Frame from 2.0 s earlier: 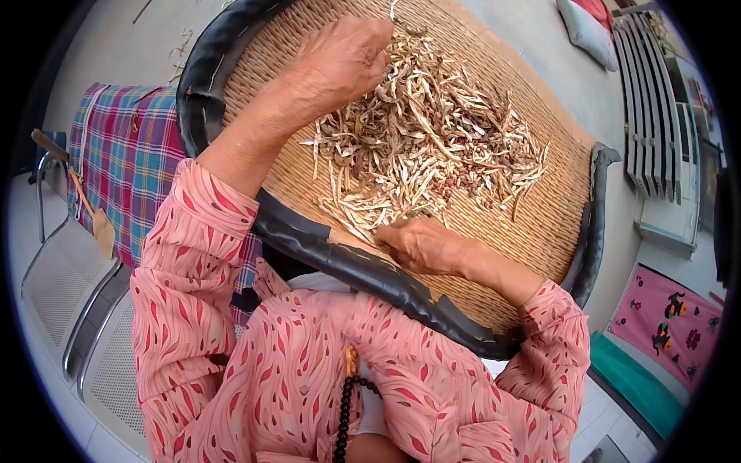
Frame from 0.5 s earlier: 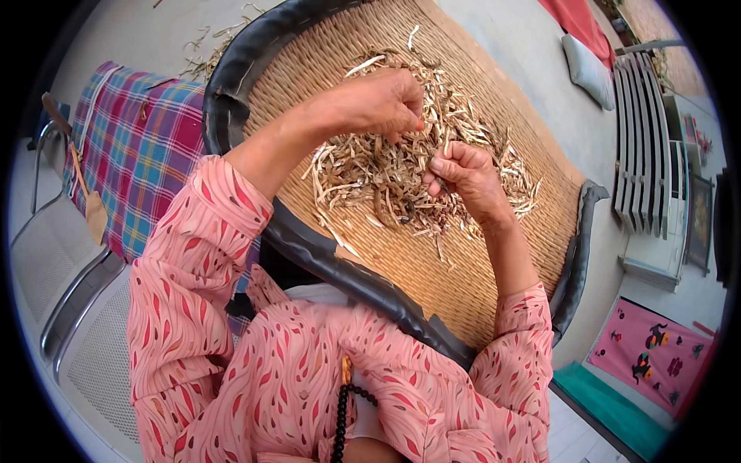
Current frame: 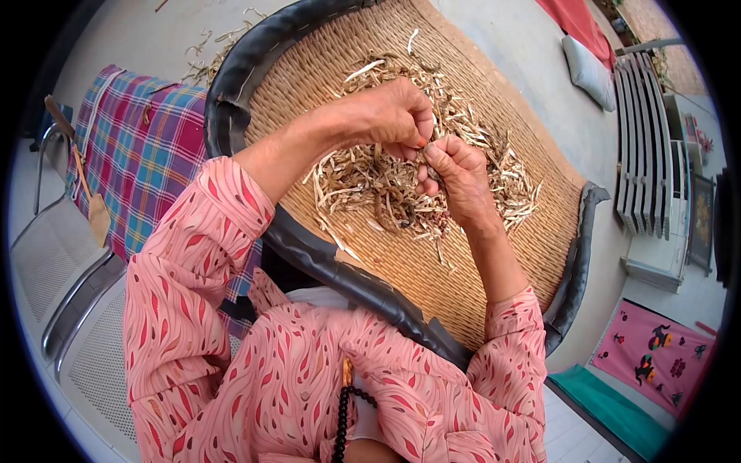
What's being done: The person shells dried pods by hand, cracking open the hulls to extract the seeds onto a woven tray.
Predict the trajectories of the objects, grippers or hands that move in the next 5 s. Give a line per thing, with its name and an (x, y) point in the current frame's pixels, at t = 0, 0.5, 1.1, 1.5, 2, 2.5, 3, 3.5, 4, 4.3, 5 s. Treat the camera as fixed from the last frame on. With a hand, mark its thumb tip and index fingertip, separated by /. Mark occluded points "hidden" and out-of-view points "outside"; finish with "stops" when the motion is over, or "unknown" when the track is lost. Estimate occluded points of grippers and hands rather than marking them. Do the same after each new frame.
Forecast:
dried bean pod: (430, 162) (432, 166) (430, 167) (429, 164) (450, 147) hidden hidden hidden hidden hidden hidden
left hand: (422, 144)/(421, 140) (422, 139)/(426, 143) (422, 142)/(426, 144) (413, 153)/(428, 148) (427, 119)/(415, 107) (426, 110)/(411, 100) (431, 123)/(408, 133) (440, 121)/(432, 125) (444, 124)/(430, 131) (433, 118)/(418, 120) (434, 117)/(419, 126)
right hand: (429, 146)/(425, 157) (435, 144)/(425, 158) (430, 148)/(422, 160) (433, 151)/(422, 159) (457, 138)/(448, 129) (417, 152)/(431, 151) (439, 143)/(442, 152) (446, 136)/(442, 143) (440, 139)/(446, 146) (436, 139)/(442, 147) (458, 133)/(456, 144)

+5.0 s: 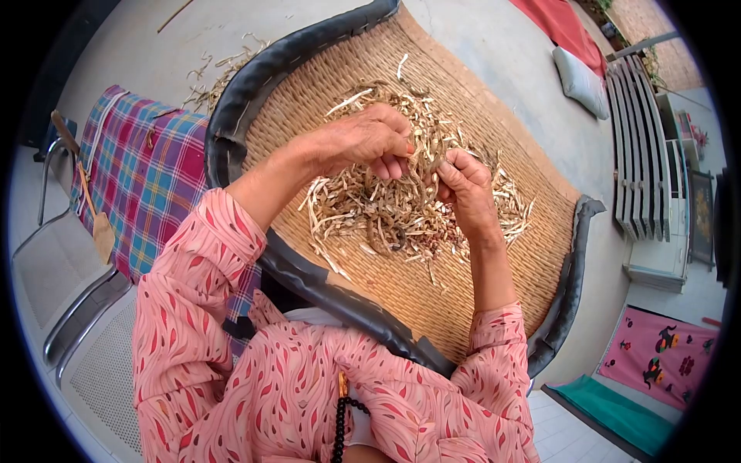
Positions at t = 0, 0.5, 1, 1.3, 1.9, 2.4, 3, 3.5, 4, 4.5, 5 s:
long dried bean pods: (431, 166) (427, 164) (427, 157) (426, 159) (417, 167) (422, 163) (427, 169) (428, 172) (429, 166) (443, 157) (440, 151)
left hand: (415, 146)/(401, 156) (421, 152)/(410, 156) (423, 157)/(410, 163) (414, 157)/(399, 154) (416, 135)/(409, 141) (411, 162)/(401, 163) (420, 162)/(415, 162) (422, 175)/(408, 172) (422, 155)/(416, 158) (428, 163)/(425, 166) (427, 161)/(418, 160)
right hand: (440, 160)/(439, 170) (437, 158)/(434, 161) (431, 153)/(428, 158) (426, 160)/(424, 162) (421, 168)/(416, 166) (422, 171)/(419, 170) (430, 169)/(427, 169) (427, 177)/(421, 174) (425, 182)/(417, 168) (456, 150)/(452, 143) (446, 151)/(438, 141)

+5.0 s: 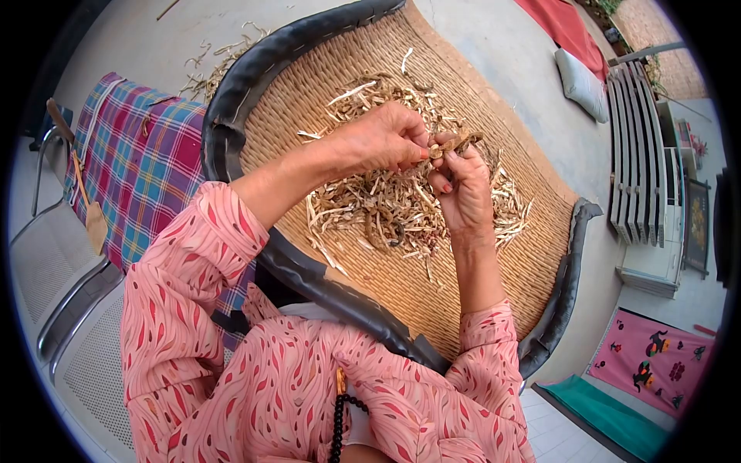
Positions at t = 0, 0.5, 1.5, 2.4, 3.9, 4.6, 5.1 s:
left hand: (432, 157)/(422, 156) (433, 156)/(418, 156) (423, 156)/(416, 161) (428, 146)/(434, 135) (354, 137)/(358, 140) (401, 163)/(387, 164) (404, 146)/(387, 140)
right hand: (451, 148)/(443, 138) (437, 150)/(437, 141) (452, 148)/(449, 138) (422, 156)/(420, 141) (408, 144)/(400, 136) (416, 174)/(412, 179) (411, 171)/(405, 179)

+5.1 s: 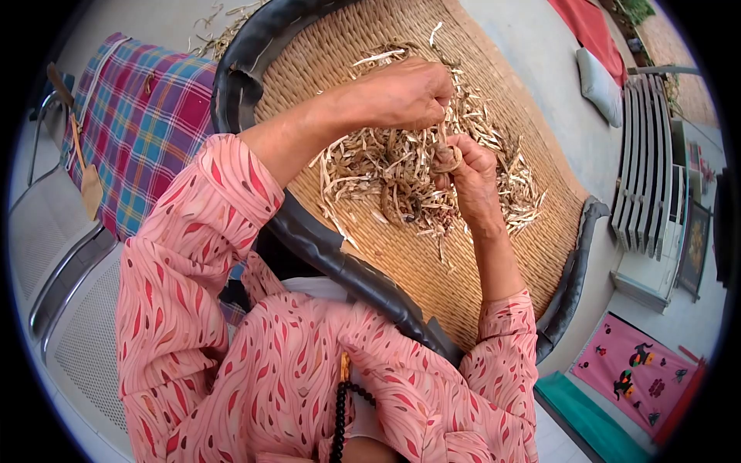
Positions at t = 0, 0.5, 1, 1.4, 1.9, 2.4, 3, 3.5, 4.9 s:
curled dried bean pods: (446, 155) (456, 146) (467, 137) (469, 133) (468, 130) (477, 120) (481, 120) stops
left hand: (438, 117)/(420, 109) (453, 100)/(431, 92) (454, 128)/(446, 131) (459, 135)/(458, 129) (451, 136)/(459, 132) (450, 96)/(449, 89) (461, 99)/(459, 95) (461, 128)/(460, 121) (460, 140)/(464, 123)
right hand: (441, 145)/(433, 152) (398, 204)/(391, 201) (457, 134)/(466, 144) (470, 118)/(475, 127) (473, 120)/(480, 132) (484, 122)/(485, 127) (494, 117)/(492, 114) (478, 117)/(480, 111) (490, 115)/(493, 111)

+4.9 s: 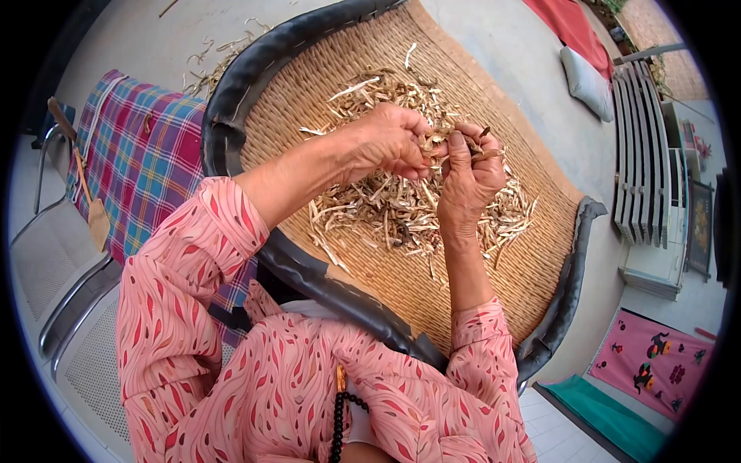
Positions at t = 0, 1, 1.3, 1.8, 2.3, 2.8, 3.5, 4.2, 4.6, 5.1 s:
curled dried bean pods: (452, 141) (444, 128) (461, 144) (466, 158) (447, 149) (447, 139) (444, 149) (447, 149) (454, 123) hidden
left hand: (428, 162)/(432, 144) (412, 149)/(420, 131) (382, 150)/(400, 154) (410, 152)/(404, 145) (429, 142)/(420, 139) (426, 135)/(416, 135) (418, 115)/(408, 123) (422, 123)/(416, 130) (402, 88)/(407, 83) (337, 48)/(342, 44)
right hand: (455, 133)/(459, 128) (457, 124)/(445, 109) (483, 123)/(469, 116) (459, 140)/(453, 136) (441, 136)/(441, 142) (443, 135)/(438, 139) (435, 145)/(435, 151) (438, 137)/(442, 140) (447, 116)/(448, 121) (402, 86)/(391, 83)

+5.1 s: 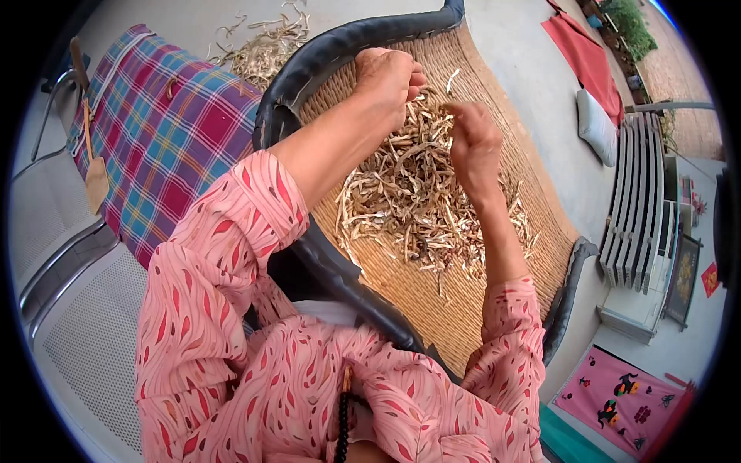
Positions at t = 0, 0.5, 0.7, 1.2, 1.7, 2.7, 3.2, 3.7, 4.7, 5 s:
dried bean pod: (443, 108) (473, 140) (473, 153) (469, 155) (466, 145) hidden hidden hidden hidden hidden
dried pod with stringy stem: hidden hidden hidden hidden hidden hidden hidden (484, 113) outside outside
left hand: (410, 63)/(413, 60) (468, 130)/(471, 124) (470, 157)/(469, 152) (467, 148)/(463, 149) (469, 137)/(467, 136) (426, 77)/(431, 73) (434, 93)/(440, 87) (422, 93)/(430, 91) (443, 120)/(447, 119) (478, 168)/(486, 148)
right hand: (457, 115)/(448, 109) (474, 150)/(473, 148) (473, 161)/(470, 157) (479, 162)/(472, 163) (466, 164)/(456, 162) (438, 164)/(438, 162) (469, 168)/(465, 172) (495, 116)/(488, 119) outside outside

